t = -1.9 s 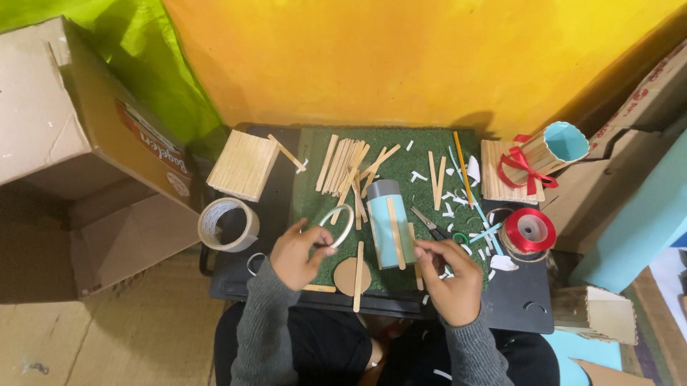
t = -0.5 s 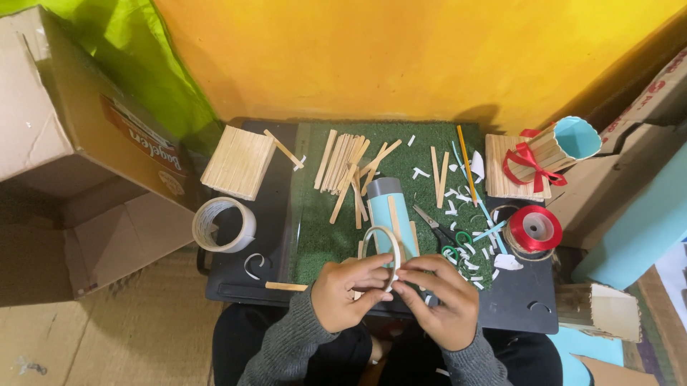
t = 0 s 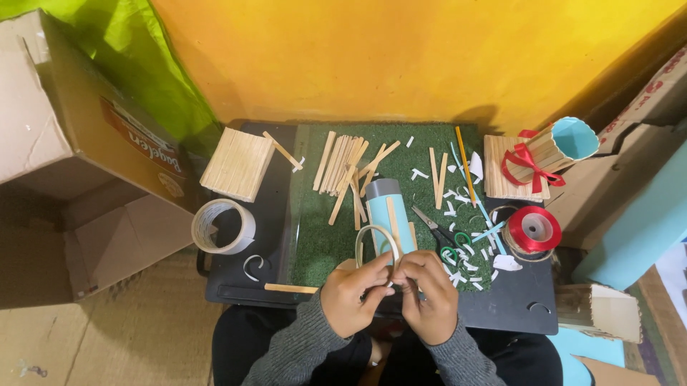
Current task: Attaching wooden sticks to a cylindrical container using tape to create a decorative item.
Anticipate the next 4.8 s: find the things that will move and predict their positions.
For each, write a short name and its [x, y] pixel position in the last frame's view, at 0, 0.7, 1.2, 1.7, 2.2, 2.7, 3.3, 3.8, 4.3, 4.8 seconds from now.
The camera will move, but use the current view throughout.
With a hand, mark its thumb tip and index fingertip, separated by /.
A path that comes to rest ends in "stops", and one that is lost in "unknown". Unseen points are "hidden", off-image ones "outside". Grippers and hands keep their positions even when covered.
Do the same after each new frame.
thin white tape roll: [377, 255] [375, 252] [369, 264] [319, 229] [316, 235] stops
wooden craft stick: [395, 229] [395, 229] [395, 229] [395, 229] [395, 229] [409, 234] [421, 235] stops
left hand: [384, 292]/[392, 252] [378, 276]/[380, 258] [375, 295]/[382, 286] [321, 251]/[329, 240] [323, 256]/[333, 248] [394, 274]/[397, 266] [391, 274]/[395, 259] [393, 278]/[398, 265] [391, 280]/[398, 267] [387, 279]/[394, 266]
right hand: [397, 277]/[398, 275] [396, 277]/[405, 273] [399, 294]/[423, 292] [446, 300]/[481, 296] [421, 266]/[427, 251] [412, 269]/[416, 248] [419, 271]/[429, 248] [414, 272]/[427, 250] [413, 269]/[425, 254] [409, 263]/[429, 243]

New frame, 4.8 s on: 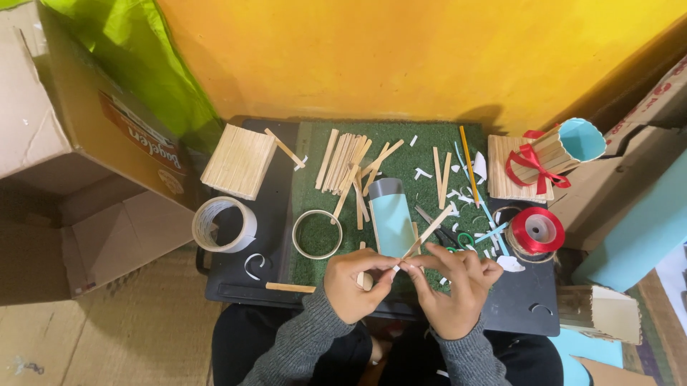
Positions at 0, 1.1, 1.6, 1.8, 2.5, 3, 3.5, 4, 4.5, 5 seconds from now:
thin white tape roll: [317, 235] [317, 235] [317, 235] [323, 224] [383, 252] [376, 255] [379, 252] [376, 251] [370, 244] [357, 262]
wooden craft stick: [424, 236] [419, 236] [404, 238] stops
left hand: [388, 278]/[395, 265] [384, 273]/[391, 265] [316, 262]/[317, 256] [325, 246]/[324, 243] [383, 291]/[381, 278] [386, 295]/[393, 269] [391, 292]/[393, 267] [389, 288]/[393, 262] [383, 283]/[387, 256] [379, 287]/[372, 288]
right hand: [410, 261]/[431, 242] [414, 248]/[432, 225] [405, 244]/[409, 231] [411, 242]/[413, 231] [404, 277]/[412, 258] [395, 284]/[402, 270] [395, 281]/[400, 279] [396, 280]/[401, 278] [391, 280]/[396, 270] [407, 290]/[411, 294]

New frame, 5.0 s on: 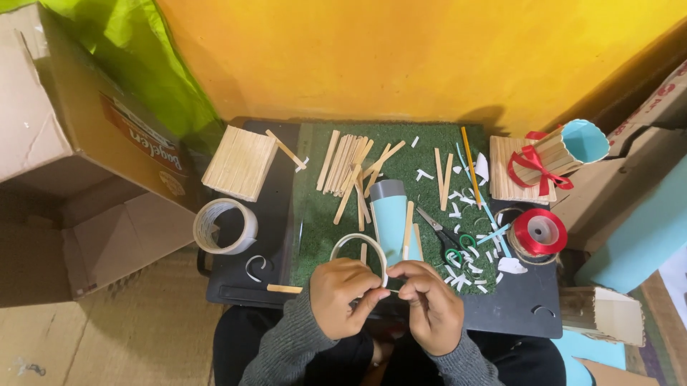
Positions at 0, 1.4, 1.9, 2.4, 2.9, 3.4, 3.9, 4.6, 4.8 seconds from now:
thin white tape roll: [359, 263] [325, 234] stops
wooden craft stick: [407, 235] [386, 258] [398, 269] [400, 271] [399, 277] [399, 269] stops
left hand: [381, 288]/[374, 290] [378, 268]/[389, 262] [383, 283]/[401, 269] [391, 282]/[398, 278] [390, 285]/[395, 281] [384, 282]/[399, 269] stops
right hand: [409, 291]/[413, 295] [411, 278]/[410, 275] [407, 282]/[408, 278] [406, 278]/[408, 273] [408, 278]/[443, 238] [416, 267]/[421, 251] [402, 277]/[404, 264] [403, 274]/[408, 269] [406, 272]/[413, 267]

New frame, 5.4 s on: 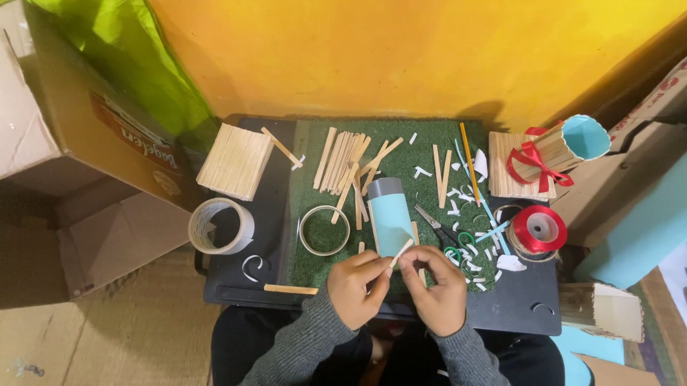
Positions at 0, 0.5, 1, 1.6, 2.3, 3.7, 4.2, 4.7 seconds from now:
wooden craft stick: [395, 258] [376, 246] [371, 246] [375, 255] [366, 250] [395, 236] [420, 225] [409, 245]
left hand: [384, 274]/[395, 262] [375, 244]/[374, 236] [383, 259]/[378, 253] [390, 263]/[388, 259] [380, 257]/[376, 254] [370, 244]/[369, 233] [401, 253]/[374, 229] [389, 257]/[368, 210]
right hand: [404, 265]/[406, 258] [451, 239]/[452, 231] [400, 269]/[400, 259] [398, 270]/[403, 269] [406, 267]/[405, 249] [403, 262]/[403, 256] [421, 241]/[419, 243] [413, 263]/[410, 263]

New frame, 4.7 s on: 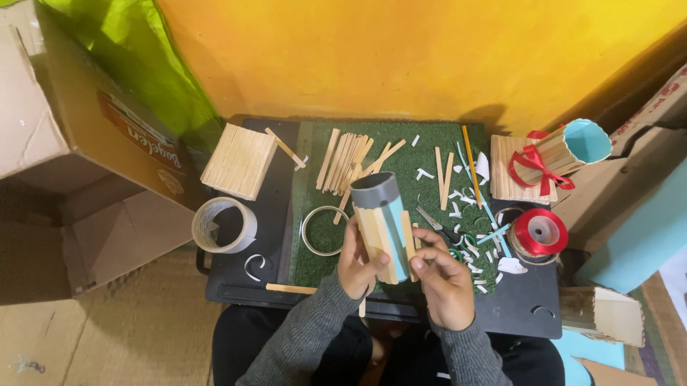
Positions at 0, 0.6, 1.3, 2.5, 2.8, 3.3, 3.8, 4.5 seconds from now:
blue and gray cylindrical container: [383, 227] [379, 228] [376, 232] [383, 241] [408, 260] [410, 273] [410, 263] [396, 245]
wooden craft stick: [410, 246] [392, 245] [389, 252] [394, 256] [412, 277] [414, 289] [412, 278] [400, 256]
left hand: [390, 257]/[369, 210] [391, 259]/[366, 214] [389, 262]/[362, 218] [390, 261]/[373, 221] [408, 286]/[396, 232] [408, 299]/[400, 241] [411, 285]/[402, 239] [376, 236]/[380, 217]
right hand: [414, 263]/[411, 263] [401, 267]/[401, 266] [399, 273]/[401, 270] [412, 265]/[414, 244] [422, 260]/[438, 217] [425, 266]/[442, 226] [426, 241]/[426, 222] [411, 252]/[411, 223]

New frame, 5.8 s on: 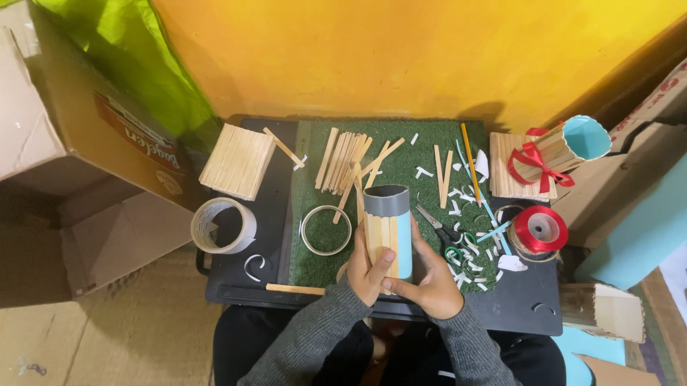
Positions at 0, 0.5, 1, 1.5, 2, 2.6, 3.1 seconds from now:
blue and gray cylindrical container: [388, 234] [411, 227] [395, 229] stops
wooden craft stick: [394, 248] [413, 234] [383, 237] stops
wooden craft stick: [347, 193] [347, 193] [350, 189] [356, 189] [327, 173] [412, 276] [432, 264]
left hand: [391, 250]/[373, 213] [357, 224]/[356, 211] [345, 213]/[338, 210] [339, 215]/[340, 210] [331, 205]/[323, 190] [397, 280]/[397, 276] [408, 284]/[404, 270]
right hand: [384, 287]/[406, 217] [405, 261]/[431, 211] [378, 261]/[407, 218] [386, 261]/[408, 222] [396, 259]/[411, 227] [411, 269]/[410, 250] [444, 267]/[430, 259]

